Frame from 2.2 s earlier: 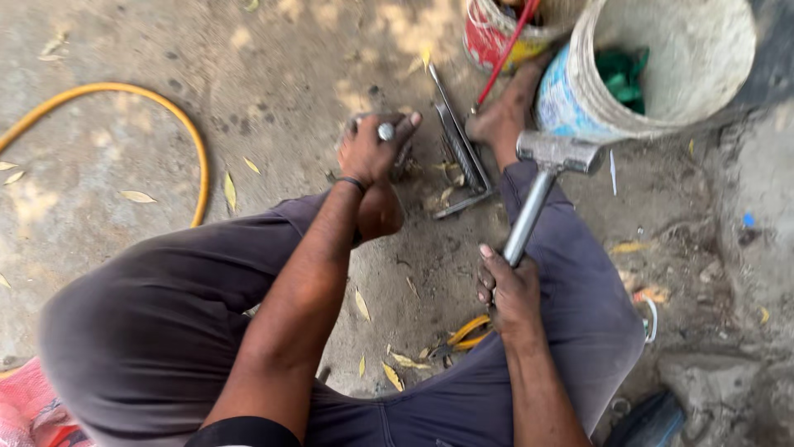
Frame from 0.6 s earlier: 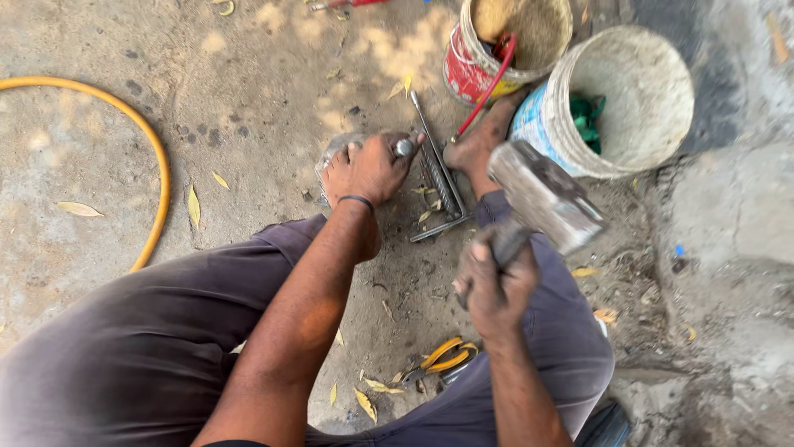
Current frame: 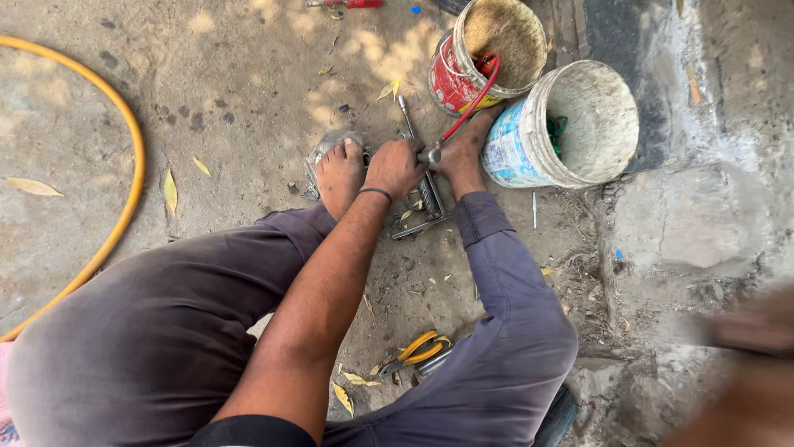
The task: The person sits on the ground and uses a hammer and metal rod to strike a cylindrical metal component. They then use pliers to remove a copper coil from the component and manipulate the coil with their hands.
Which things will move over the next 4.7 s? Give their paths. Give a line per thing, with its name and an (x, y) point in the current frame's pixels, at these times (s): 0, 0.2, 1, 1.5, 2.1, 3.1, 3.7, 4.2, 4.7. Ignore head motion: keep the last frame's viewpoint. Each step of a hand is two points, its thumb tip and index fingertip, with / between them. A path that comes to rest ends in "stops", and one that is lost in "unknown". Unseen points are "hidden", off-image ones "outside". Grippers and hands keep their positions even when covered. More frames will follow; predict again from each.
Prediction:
steel-handled hammer: (744, 333) (727, 314) (684, 267) hidden hidden hidden hidden (517, 227) (542, 233)
metal rod chisel: (409, 158) (408, 156) (420, 158) (417, 157) (418, 160) (414, 156) (419, 156) (415, 162) (398, 196)
left hand: (427, 161)/(421, 158) (429, 153)/(422, 154) (439, 164)/(433, 160) (439, 162)/(437, 158) (439, 168)/(436, 164) (439, 158)/(436, 158) (436, 159)/(433, 159) (439, 169)/(434, 167) (429, 204)/(413, 208)
right hand: (514, 171)/(517, 190) (429, 144)/(442, 159) (436, 185)/(443, 187) (436, 138)/(451, 154) (549, 266)/(553, 280) (437, 132)/(449, 142) (443, 138)/(453, 150) (466, 287)/(474, 297) (484, 278)/(486, 293)

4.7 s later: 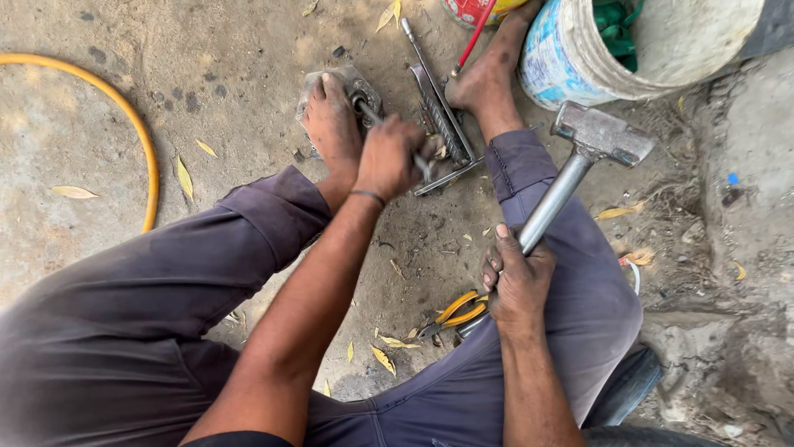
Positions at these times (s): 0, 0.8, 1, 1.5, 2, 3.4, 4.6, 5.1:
steel-handled hammer: (581, 159) (616, 91) (375, 115) (519, 76) (540, 92) (711, 241) hidden (537, 135)
metal rod chisel: (395, 139) (300, 90) (295, 84) (311, 61) (369, 67) (410, 74) (415, 68) (409, 80)
left hand: (433, 144)/(416, 151) (317, 49)/(328, 96) (310, 39)/(324, 86) (338, 26)/(336, 76) (393, 51)/(374, 79) (426, 72)/(426, 69) (432, 65)/(431, 65) (430, 74)/(428, 73)
right hand: (502, 228)/(508, 245) (465, 162)/(467, 187) (378, 163)/(384, 170) (447, 166)/(457, 181) (451, 161)/(457, 165) (440, 28)/(446, 41) (517, 119)/(526, 137) (465, 201)/(473, 222)

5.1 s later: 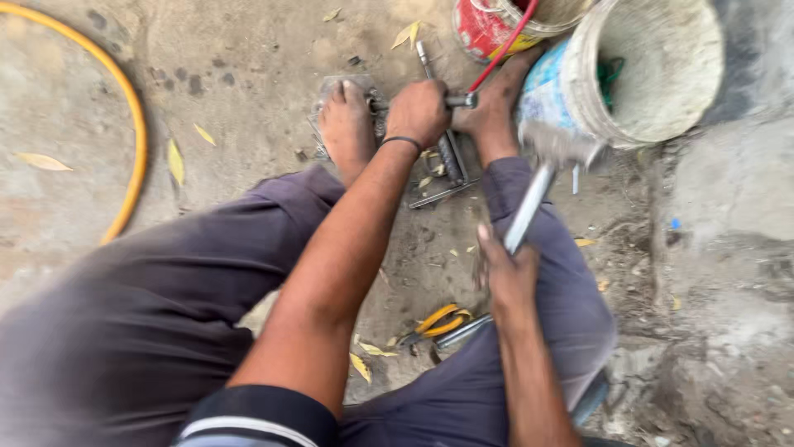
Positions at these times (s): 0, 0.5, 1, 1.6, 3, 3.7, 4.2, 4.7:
steel-handled hammer: (546, 171) (577, 208) (568, 207) (556, 203) (544, 199) (443, 95) hidden hidden
metal rod chisel: (423, 103) (384, 162) (323, 63) (425, 73) (348, 85) (396, 78) (417, 84) (416, 78)
left hand: (444, 101)/(441, 100) (400, 130)/(385, 129) (354, 29)/(357, 76) (446, 72)/(428, 79) (388, 62)/(368, 81) (417, 70)/(404, 77) (436, 85)/(425, 84) (433, 83)/(426, 75)
right hand: (474, 222)/(479, 242) (504, 247)/(507, 266) (500, 257)/(501, 266) (485, 258)/(491, 270) (473, 261)/(479, 270) (427, 155)/(436, 164) (588, 160)/(586, 188) (528, 178)/(539, 202)

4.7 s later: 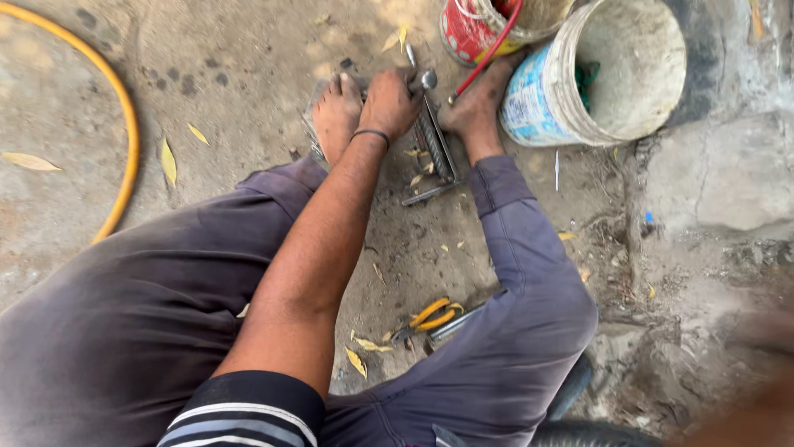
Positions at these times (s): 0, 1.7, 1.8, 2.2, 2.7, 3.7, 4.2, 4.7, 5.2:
steel-handled hammer: hidden (540, 203) (516, 193) (482, 197) (468, 203) (440, 204) (398, 223) (397, 242) (397, 242)
metal rod chisel: (407, 83) hidden hidden (304, 124) (327, 115) (354, 135) (371, 148) (409, 155) (442, 162)
cylindrical metal casing: (362, 111) (362, 111) (362, 111) (358, 114) (352, 117) (396, 124) (425, 128) (456, 186) (437, 202)
right hand: (515, 177)/(526, 199) (477, 250)/(477, 265) (468, 248)/(468, 258) (452, 250)/(454, 261) (441, 248)/(443, 259) (421, 248)/(423, 258) (406, 258)/(416, 245) (425, 228)/(439, 219) (422, 222)/(433, 212)

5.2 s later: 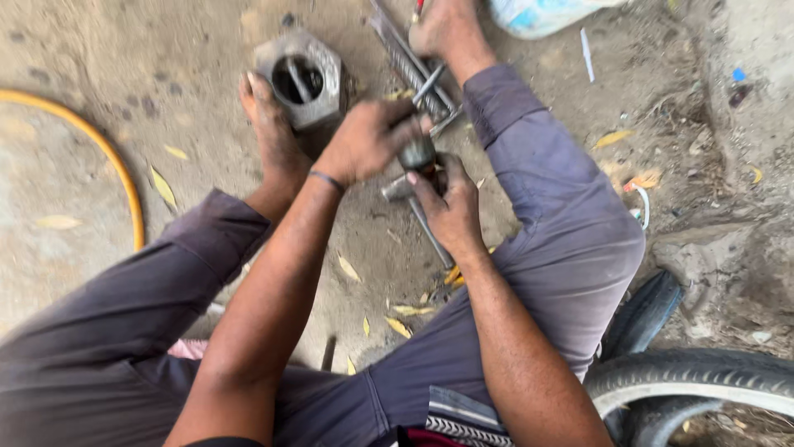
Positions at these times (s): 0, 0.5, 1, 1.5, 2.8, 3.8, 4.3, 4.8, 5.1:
metal rod chisel: (419, 97) (401, 116) (417, 99) (405, 105) stops
cylindrical metal casing: (417, 149) (367, 105) (403, 155) (562, 166) hidden hidden hidden hidden hidden
copper coil armature: (428, 174) (402, 181) hidden hidden (384, 161) (384, 161) (384, 161) (383, 148) (382, 140)
hexagonal metal block: (299, 79) (299, 79) (299, 79) (299, 79) (317, 73) (302, 68) (297, 71) (290, 72) (290, 72)
left hand: (434, 126)/(418, 124) (346, 59)/(373, 92) (395, 145)/(417, 117) (380, 89)/(385, 109) (306, 110)/(303, 95) (322, 115)/(297, 90) (350, 124)/(305, 48) (384, 145)/(390, 127) (393, 151)/(383, 139)
right hand: (413, 175)/(426, 159) (408, 195)/(409, 189) (383, 196)/(427, 149) (471, 161)/(517, 120) (629, 108)/(627, 102) (511, 122)/(515, 116) (468, 140)/(470, 130) (481, 125)/(488, 118) (486, 115)/(492, 109)

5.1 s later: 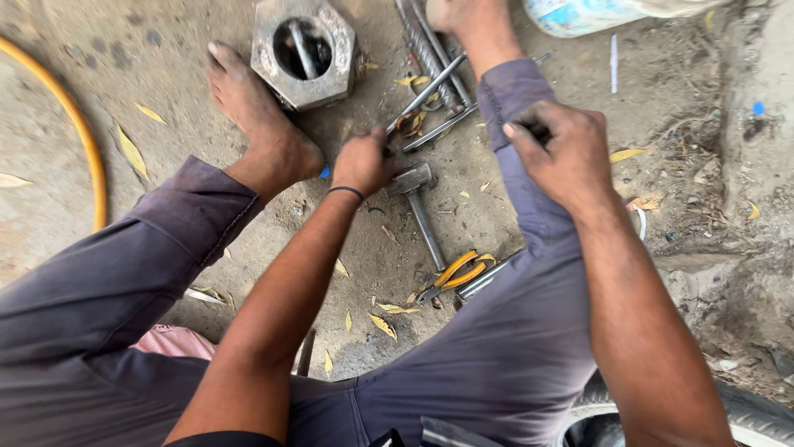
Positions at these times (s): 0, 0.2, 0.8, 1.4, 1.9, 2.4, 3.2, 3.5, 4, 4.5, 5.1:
copper coil armature: (392, 138) (394, 131) (311, 269) (325, 144) (271, 71) (247, 47) (203, 2) outside outside (284, 19) (306, 46)
yellow-handled pliers: (454, 274) (454, 274) (454, 274) (454, 274) (454, 274) (458, 273) (446, 274) (441, 207) (330, 183) (358, 148) (325, 167)
left hand: (399, 148)/(389, 134) (404, 117)/(384, 120) (290, 239)/(337, 212) (357, 93)/(351, 85) (311, 84)/(292, 74) (273, 38)/(282, 46) outside outside outside (256, 4)/outside (318, 53)/(305, 44)
right hand: (511, 128)/(518, 122) (505, 123)/(516, 119) (363, 312)/(371, 294) (487, 97)/(488, 88) (445, 128)/(451, 135) (476, 250)/(482, 245) (458, 216)/(465, 208) (449, 173)/(454, 161) (410, 200)/(397, 185) (372, 187)/(366, 171) (350, 176)/(335, 182)

